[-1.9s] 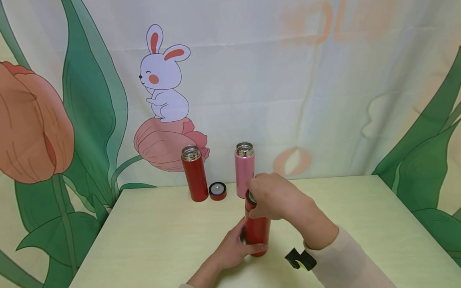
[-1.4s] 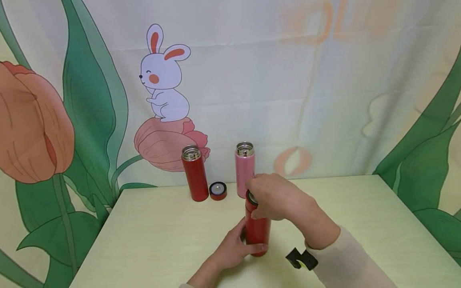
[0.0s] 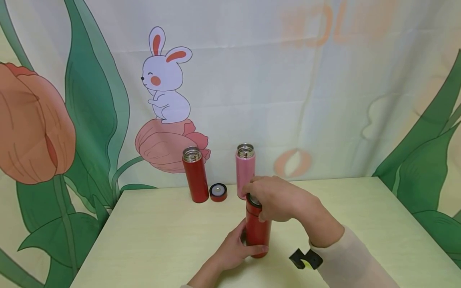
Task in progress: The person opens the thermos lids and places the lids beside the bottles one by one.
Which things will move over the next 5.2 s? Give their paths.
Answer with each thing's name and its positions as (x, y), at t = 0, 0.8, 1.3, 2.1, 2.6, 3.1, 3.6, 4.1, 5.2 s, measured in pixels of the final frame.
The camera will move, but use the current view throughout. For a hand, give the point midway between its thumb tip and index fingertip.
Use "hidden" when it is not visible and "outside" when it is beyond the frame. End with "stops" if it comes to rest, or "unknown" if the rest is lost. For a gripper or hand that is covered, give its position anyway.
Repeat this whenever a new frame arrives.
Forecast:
right hand: (246, 204) (245, 200) (238, 198) (243, 199) (244, 199) (246, 200) stops

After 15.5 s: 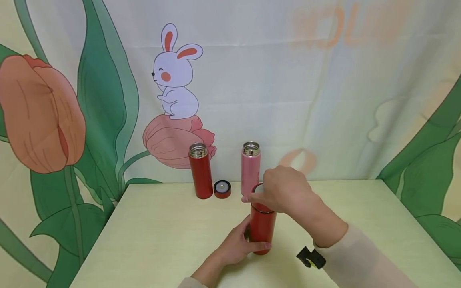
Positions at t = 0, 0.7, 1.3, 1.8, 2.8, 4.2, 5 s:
red thermos lid with steel top: (261, 194) (261, 195) (260, 195) (262, 195) (263, 197) (266, 193) (277, 188)
right hand: (250, 195) (250, 193) (253, 196) (253, 195) (255, 195) (254, 193) (263, 187)

